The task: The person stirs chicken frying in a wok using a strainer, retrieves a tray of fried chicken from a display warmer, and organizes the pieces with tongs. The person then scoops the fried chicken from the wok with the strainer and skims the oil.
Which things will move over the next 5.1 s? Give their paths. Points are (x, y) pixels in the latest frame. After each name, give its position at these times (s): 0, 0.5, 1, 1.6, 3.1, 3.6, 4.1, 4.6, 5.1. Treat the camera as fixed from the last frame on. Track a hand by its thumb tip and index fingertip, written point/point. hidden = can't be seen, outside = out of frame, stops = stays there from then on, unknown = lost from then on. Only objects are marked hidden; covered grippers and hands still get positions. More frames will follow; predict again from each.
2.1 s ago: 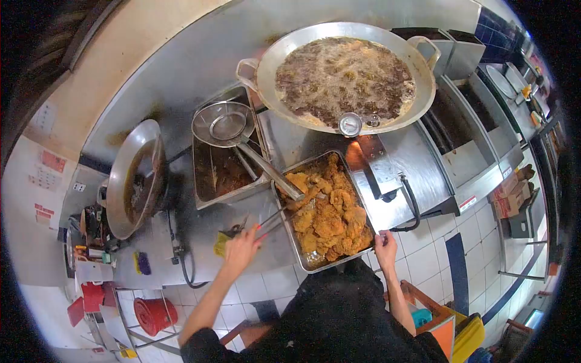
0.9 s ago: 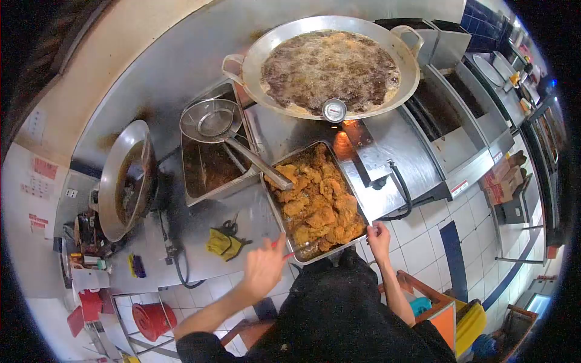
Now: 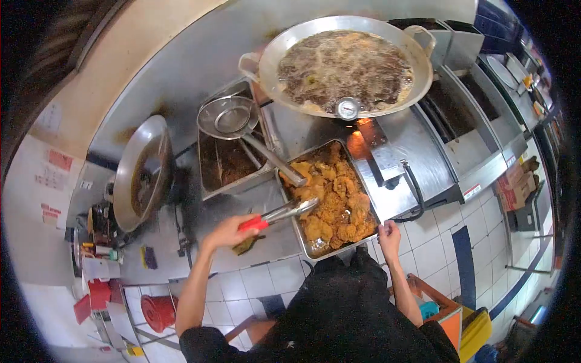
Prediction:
metal tongs with red handles: (280, 214) (277, 224) (290, 257) (305, 263) (317, 252) (320, 247) (322, 236) (313, 237) (318, 239)
left hand: (259, 231)/(259, 213) (267, 241)/(261, 216) (273, 273)/(270, 262) (291, 280)/(299, 286) (310, 273)/(302, 265) (317, 269)/(310, 262) (322, 255)/(312, 247) (308, 262)/(310, 259) (310, 269)/(315, 271)

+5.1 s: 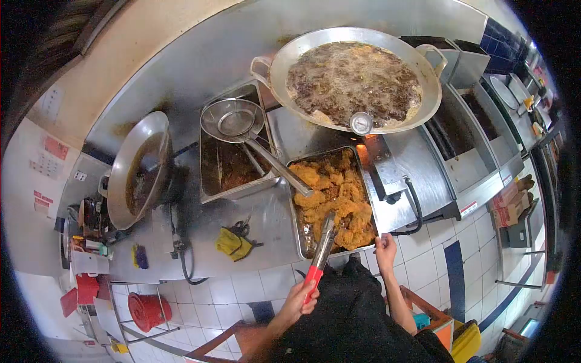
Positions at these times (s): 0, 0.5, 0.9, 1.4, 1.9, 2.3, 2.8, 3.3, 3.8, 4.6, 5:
metal tongs with red handles: (322, 250) (288, 243) (303, 259) (302, 262) (311, 256) (323, 258) (331, 262) (304, 257) (321, 260) (339, 237) (346, 234)
left hand: (313, 279)/(317, 282) (280, 267)/(283, 274) (291, 282)/(293, 286) (289, 292)/(287, 298) (295, 270)/(293, 268) (306, 274)/(304, 277) (311, 290)/(313, 291) (297, 285)/(295, 280) (302, 292)/(297, 290) (327, 254)/(323, 254) (339, 253)/(331, 249)

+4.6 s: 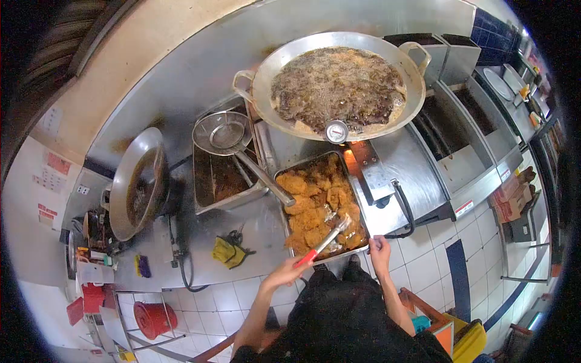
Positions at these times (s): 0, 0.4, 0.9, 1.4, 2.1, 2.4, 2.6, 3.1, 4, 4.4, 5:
metal tongs with red handles: (324, 243) (331, 241) (327, 243) (267, 225) (263, 222) (261, 213) (258, 208) (269, 196) (331, 233) (329, 240) (278, 257)
left hand: (312, 260)/(310, 261) (323, 260)/(317, 256) (317, 268)/(321, 270) (267, 249)/(261, 240) (252, 239)/(245, 219) (252, 232)/(246, 216) (253, 228)/(247, 214) (266, 221)/(257, 210) (332, 255)/(322, 248) (324, 270)/(324, 264) (274, 288)/(272, 286)
right hand: (371, 238)/(371, 238) (371, 237)/(371, 237) (371, 237)/(371, 239) (371, 237)/(372, 238) (372, 238)/(372, 237) (372, 238)/(372, 237) (372, 238)/(372, 237) (371, 238)/(373, 236) (358, 250)/(361, 253) (353, 255)/(356, 258) (354, 255)/(356, 258)

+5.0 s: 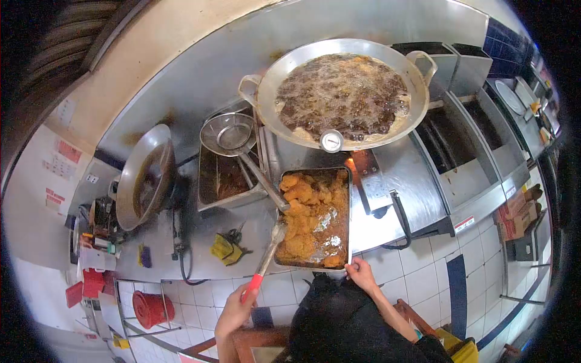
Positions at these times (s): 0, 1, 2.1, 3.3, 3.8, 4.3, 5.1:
metal tongs with red handles: (267, 259) (330, 198) (311, 263) (316, 203) (271, 216) (207, 238) (213, 232)
large mesh strainer with thick steel handle: (237, 146) (237, 146) (237, 146) (237, 146) (237, 146) (231, 148) (219, 146)
left hand: (259, 287)/(259, 286) (331, 218)/(320, 215) (305, 282)/(297, 267) (314, 226)/(299, 216) (261, 264)/(246, 247) (204, 256)/(195, 252) (230, 183)/(228, 166)
right hand: (346, 263)/(348, 266) (347, 260)/(350, 263) (349, 260)/(351, 263) (348, 260)/(351, 264) (346, 234)/(348, 236) (248, 199)/(249, 205) (210, 250)/(217, 251)

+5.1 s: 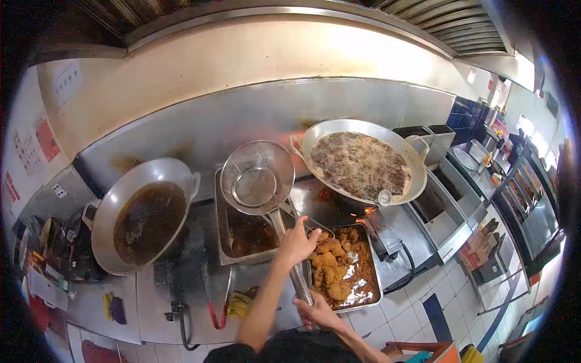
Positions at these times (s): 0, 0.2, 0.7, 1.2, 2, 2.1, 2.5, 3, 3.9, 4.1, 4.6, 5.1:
large mesh strainer with thick steel handle: (267, 196) (261, 196) (308, 135) (410, 125) (409, 154) (410, 158) (402, 170) (390, 172) (399, 172) (398, 171) (392, 172) (403, 168)
small mesh skimmer with wire handle: (256, 188) (247, 187) (275, 135) (310, 140) (330, 148) (332, 149) (341, 152) (338, 148) (331, 141) (337, 137) (366, 144) (304, 148)
left hand: (319, 228)/(306, 214) (317, 217)/(306, 212) (325, 185)/(324, 180) (336, 159)/(332, 159) (358, 179)/(359, 181) (363, 175)/(365, 178) (372, 163)/(376, 166) (371, 171)/(364, 170) (349, 151)/(351, 157) (353, 150)/(353, 151) (372, 157)/(371, 154) (330, 155)/(324, 156)
right hand: (294, 297)/(298, 299) (294, 300)/(296, 299) (365, 251)/(360, 251) (451, 187)/(454, 191) (452, 201)/(458, 210) (452, 204)/(456, 213) (430, 213)/(430, 222) (418, 210)/(417, 217) (418, 213)/(412, 220) (417, 212)/(412, 219) (419, 211)/(416, 215) (441, 209)/(440, 217)

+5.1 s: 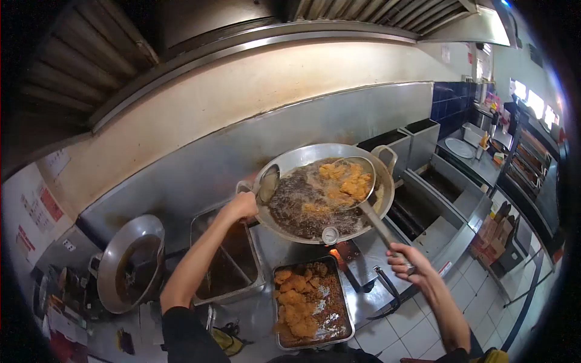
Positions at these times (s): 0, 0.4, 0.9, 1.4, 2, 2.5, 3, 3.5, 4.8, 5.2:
large mesh strainer with thick steel handle: (354, 193) (363, 194) (361, 198) (360, 203) (347, 204) (351, 199) (370, 189) (371, 186) (353, 209) (360, 205)
small mesh skimmer with wire handle: (268, 185) (303, 213) (304, 206) (318, 183) (338, 171) (283, 180) (303, 211) (322, 215) (265, 201) (283, 207)
left hand: (254, 203)/(251, 204) (271, 226)/(277, 226) (284, 221)/(287, 221) (303, 206)/(307, 212) (317, 198)/(319, 189) (263, 204)/(262, 205) (271, 224)/(277, 224) (287, 232)/(293, 230) (252, 220)/(253, 226) (287, 223)/(291, 225)
right hand: (393, 243)/(391, 252) (426, 232)/(428, 242) (417, 237)/(418, 248) (394, 248)/(393, 258) (367, 249)/(363, 256) (396, 239)/(394, 247) (427, 222)/(427, 229) (425, 221)/(427, 229) (385, 247)/(384, 254) (386, 250)/(386, 258)

